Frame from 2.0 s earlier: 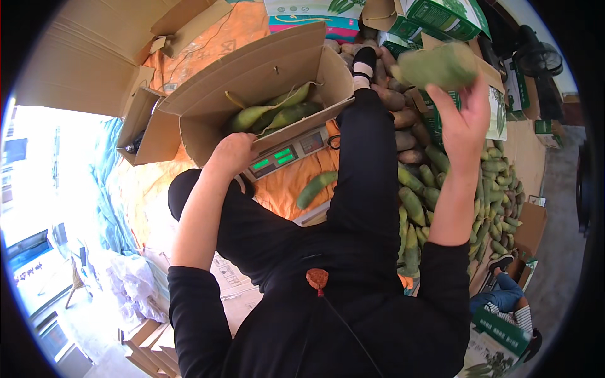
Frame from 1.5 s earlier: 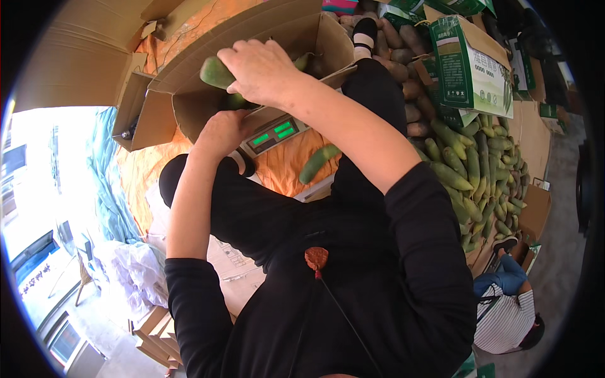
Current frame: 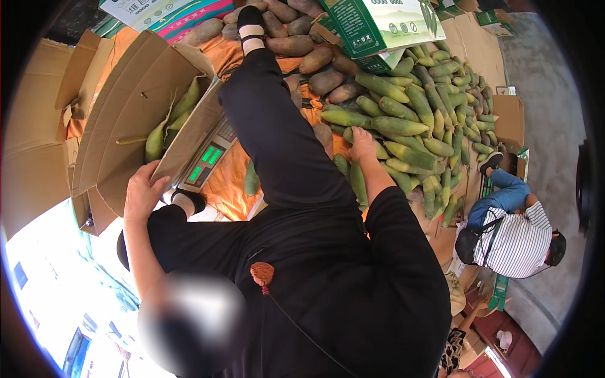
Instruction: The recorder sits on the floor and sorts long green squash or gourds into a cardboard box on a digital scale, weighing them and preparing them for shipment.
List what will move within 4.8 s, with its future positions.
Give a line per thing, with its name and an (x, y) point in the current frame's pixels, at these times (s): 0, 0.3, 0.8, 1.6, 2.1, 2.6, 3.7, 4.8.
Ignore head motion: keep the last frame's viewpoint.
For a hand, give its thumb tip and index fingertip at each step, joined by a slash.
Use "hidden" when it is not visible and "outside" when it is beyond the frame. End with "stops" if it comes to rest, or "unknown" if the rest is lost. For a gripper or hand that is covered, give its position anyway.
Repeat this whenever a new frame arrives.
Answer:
green printed cardboard box: (147, 128) (146, 126) (145, 128) (136, 153) (139, 126) (146, 119) (151, 123) (145, 124)
tapered green gourd: (367, 144) (365, 143) (367, 120) (76, 138) (149, 161) (149, 161) (170, 141) (162, 145)
thick dark green gourd: (399, 126) (399, 126) (399, 126) (399, 126) (399, 126) (399, 126) (391, 126) (187, 91)
left hand: (165, 179)/(159, 161) (169, 181)/(161, 162) (170, 191)/(160, 184) (161, 187)/(158, 187) (157, 186)/(154, 185) (161, 184)/(158, 182) (165, 167)/(154, 143) (158, 184)/(155, 172)
right hand: (351, 149)/(355, 126) (357, 144)/(355, 133) (364, 129)/(371, 109) (105, 146)/(69, 119) (141, 139)/(132, 116) (401, 141)/(409, 150) (403, 125)/(417, 121) (244, 39)/(254, 25)

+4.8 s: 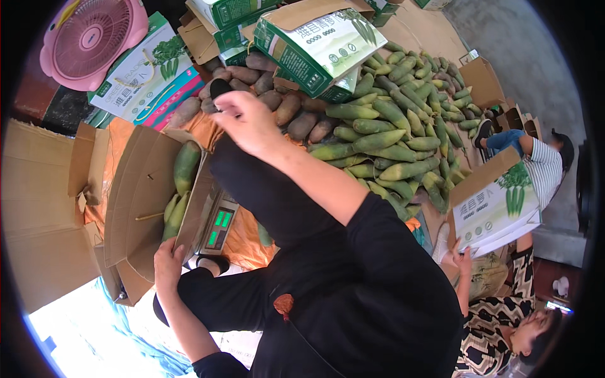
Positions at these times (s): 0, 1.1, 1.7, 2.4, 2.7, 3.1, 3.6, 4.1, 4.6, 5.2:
long pointed green gourd: (361, 198) (361, 198) (361, 198) (361, 198) (361, 198) (356, 189) (358, 178) (199, 112) (181, 192) (181, 192)
left hand: (181, 249)/(177, 239) (168, 231)/(163, 225) (170, 232)/(164, 226) (168, 236)/(162, 230) (169, 232)/(163, 226) (171, 233)/(166, 228) (175, 238)/(170, 233) (178, 240)/(175, 238) (178, 243)/(172, 238) (139, 253)/(133, 248)
right hand: (217, 117)/(221, 103) (366, 181)/(367, 181) (357, 206)/(367, 188) (298, 123)/(298, 112) (325, 155)/(329, 142) (358, 204)/(368, 191) (362, 189)/(357, 179) (214, 145)/(186, 119) (182, 128)/(179, 116) (193, 131)/(204, 120)

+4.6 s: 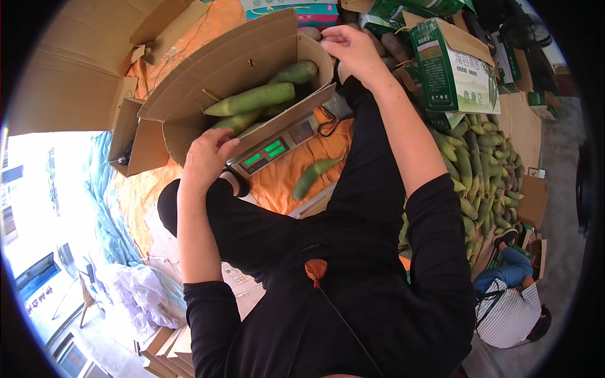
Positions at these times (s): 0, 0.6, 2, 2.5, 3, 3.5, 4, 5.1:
green printed cardboard box: (238, 90) (238, 95) (190, 103) (155, 250) (257, 308) (238, 295) (238, 295) hidden
green printed cardboard box with yellow handle: (454, 68) (454, 68) (454, 68) (454, 68) (454, 68) (454, 68) (460, 71) (464, 91)
left hand: (236, 143)/(230, 134) (184, 127)/(180, 118) (146, 166)/(147, 171) (174, 298)/(175, 299) (257, 345)/(260, 340) (172, 315)/(171, 313) (152, 125)/(151, 115) (229, 105)/(230, 100)
right hand: (323, 45)/(324, 33) (323, 55)/(335, 54) (257, 47)/(267, 47) (179, 193)/(182, 189) (215, 269)/(219, 263) (253, 56)/(254, 54) (452, 57)/(454, 57) (451, 99)/(453, 95)

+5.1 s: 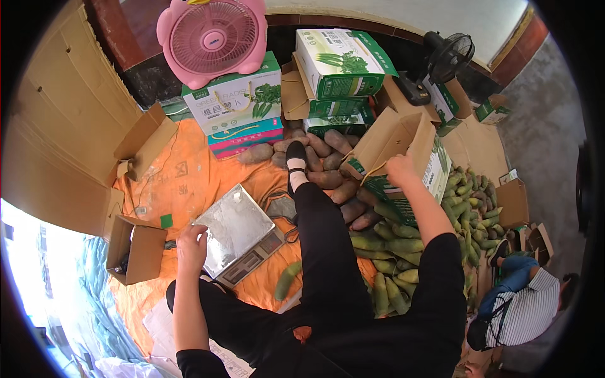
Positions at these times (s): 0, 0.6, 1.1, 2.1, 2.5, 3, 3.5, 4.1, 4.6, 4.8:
green printed cardboard box with yellow handle: (402, 163) (409, 147) (227, 137) (197, 214) (205, 216) (202, 221) (204, 225) (208, 222) stops
curved green gourd: hidden hidden hidden hidden hidden hidden hidden hidden (358, 211) (357, 168)
left hand: (205, 235)/(205, 230) (199, 237)/(200, 233) (181, 238)/(177, 229) (153, 251)/(136, 243) (209, 267)/(205, 253) (208, 267)/(209, 258) (211, 270)/(214, 261) (213, 267)/(215, 260) stops
right hand: (391, 176)/(393, 171) (448, 96)/(449, 102) (243, 111)/(254, 109) (250, 217)/(249, 220) (278, 194)/(276, 189) (324, 234)/(326, 233) (322, 243)/(322, 245) (335, 259)/(334, 256) (378, 215)/(381, 213) (386, 182)/(384, 179)

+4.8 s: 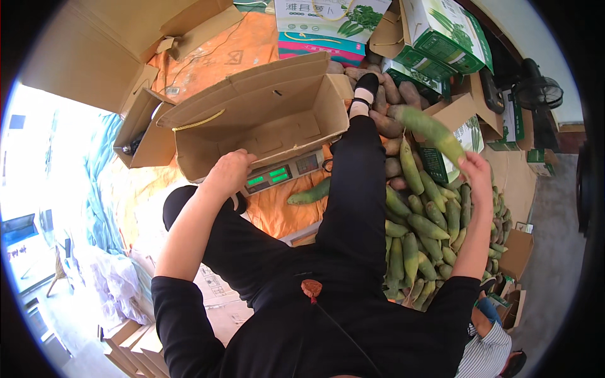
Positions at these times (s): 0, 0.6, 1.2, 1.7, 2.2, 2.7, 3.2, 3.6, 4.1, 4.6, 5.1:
curved green gourd: (430, 130) (258, 132) (280, 131) stops
pale green gourd: hidden hidden hidden hidden (395, 198) (408, 88) (266, 132) (271, 134) (277, 138) (283, 141) (283, 141)
long green gourd: hidden hidden hidden (435, 229) (435, 229) (435, 229) (435, 229) (435, 229) (435, 229) (428, 225) (432, 207)
left hand: (247, 168)/(253, 163) (251, 169)/(256, 161) (250, 170)/(257, 161) (249, 169)/(255, 159) (251, 168)/(258, 159) (250, 167)/(257, 159) (251, 169)/(257, 159) (249, 172)/(253, 162) (249, 171)/(253, 157) (255, 175)/(255, 160) (241, 179)/(237, 171)
right hand: (459, 159)/(456, 156) (274, 124)/(277, 120) (413, 138)/(412, 131) (376, 226)/(375, 217) (392, 202)/(403, 189) (400, 110)/(419, 85) (276, 136)/(276, 110) (421, 151)/(423, 145) (435, 233)/(438, 239) (440, 229)/(437, 233) (436, 204)/(448, 198)

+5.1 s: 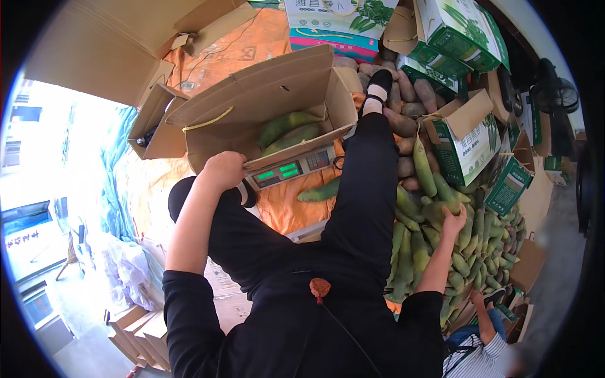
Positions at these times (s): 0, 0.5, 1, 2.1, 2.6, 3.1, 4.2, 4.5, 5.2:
long green gourd: (442, 210) (385, 102) (294, 118) (294, 118) (294, 118) hidden hidden hidden hidden
plump green gourd: hidden hidden hidden (417, 243) (433, 153) (262, 123) (293, 121) stops
slender green gourd: hidden hidden hidden hidden hidden hidden (402, 216) (396, 194) (412, 195)
right hand: (448, 207)/(461, 201) (399, 115)/(421, 89) (300, 110)/(303, 98) (413, 256)/(427, 254) (433, 188)/(450, 162) (284, 138)/(275, 108) (403, 224)/(409, 218) (395, 201)/(405, 183) (412, 200)/(418, 190)

